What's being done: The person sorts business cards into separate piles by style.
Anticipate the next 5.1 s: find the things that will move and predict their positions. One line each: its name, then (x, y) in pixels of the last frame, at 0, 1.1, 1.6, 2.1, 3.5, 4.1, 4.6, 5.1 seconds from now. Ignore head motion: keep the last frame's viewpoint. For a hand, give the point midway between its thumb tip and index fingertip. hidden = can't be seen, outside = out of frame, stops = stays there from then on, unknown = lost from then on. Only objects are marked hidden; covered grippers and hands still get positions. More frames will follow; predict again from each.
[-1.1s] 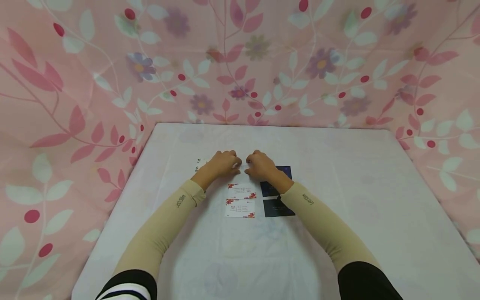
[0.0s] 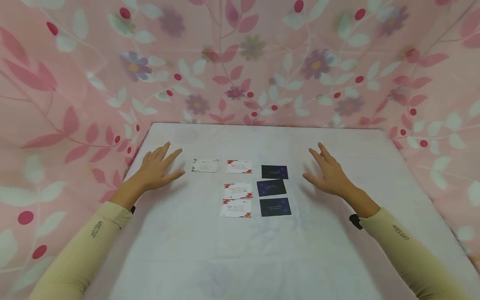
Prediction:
white business card with red flowers: (238, 191) (238, 191) (238, 191) (238, 191) (237, 190) (235, 182) (238, 168) (238, 164)
right hand: (305, 162) (321, 183) (311, 182) (283, 178) (239, 190) (238, 175) (242, 162) (242, 163)

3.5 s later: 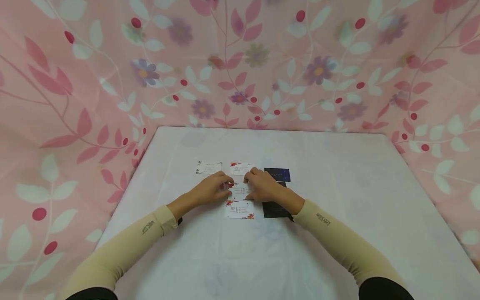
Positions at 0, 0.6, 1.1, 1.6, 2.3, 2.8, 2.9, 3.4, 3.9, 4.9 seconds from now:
white business card with red flowers: (240, 192) (239, 183) (241, 170) (241, 166) (242, 169) stops
left hand: (231, 189) (231, 180) (234, 171) (235, 168) (236, 171) (236, 170) (236, 170) (237, 168) (236, 169) (197, 154)
right hand: (242, 192) (241, 177) (246, 165) (245, 166) (246, 169) (245, 169) (245, 168) (246, 169) (246, 169) (294, 159)

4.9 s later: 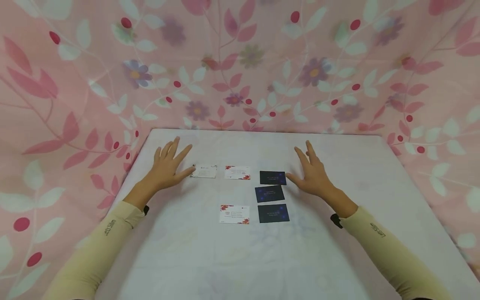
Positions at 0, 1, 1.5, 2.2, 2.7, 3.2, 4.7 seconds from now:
right hand: (290, 162) (316, 174) (313, 177) unknown

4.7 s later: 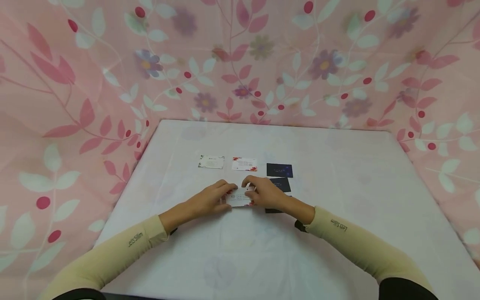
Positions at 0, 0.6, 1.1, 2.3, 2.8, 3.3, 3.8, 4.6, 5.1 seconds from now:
white business card with red flowers: (239, 197) (238, 197) (235, 196) (245, 162) stops
left hand: (232, 199) (232, 199) (229, 199) (238, 163) stops
right hand: (242, 191) (242, 191) (240, 198) (250, 164) stops

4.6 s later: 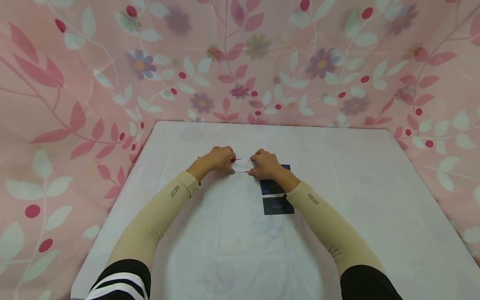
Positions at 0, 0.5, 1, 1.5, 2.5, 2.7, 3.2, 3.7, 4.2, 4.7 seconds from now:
left hand: (233, 168) (235, 165) (223, 155) unknown
right hand: (247, 167) (247, 165) (278, 156) (312, 168) (328, 177) (328, 179) (315, 178) (287, 170) (277, 176) (275, 177)

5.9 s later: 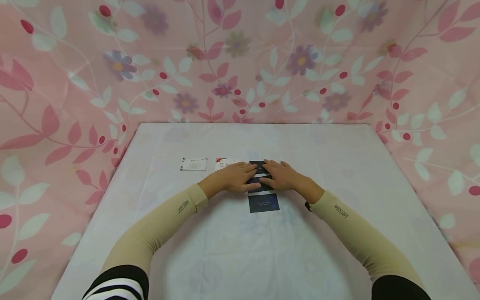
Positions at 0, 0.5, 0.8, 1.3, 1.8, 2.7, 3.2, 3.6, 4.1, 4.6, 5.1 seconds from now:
dark blue business card: (261, 184) (261, 184) (260, 183) (261, 185) (254, 182) (249, 187) (251, 190) (253, 188) (256, 181) (258, 171) (262, 164)
left hand: (258, 178) (255, 177) (252, 181) (251, 182) (247, 183) (237, 189) (240, 193) (242, 192) (245, 183) (248, 173) (252, 165)
right hand: (260, 172) (263, 175) (263, 183) (263, 183) (257, 177) (256, 190) (258, 192) (261, 192) (264, 182) (266, 172) (269, 163)

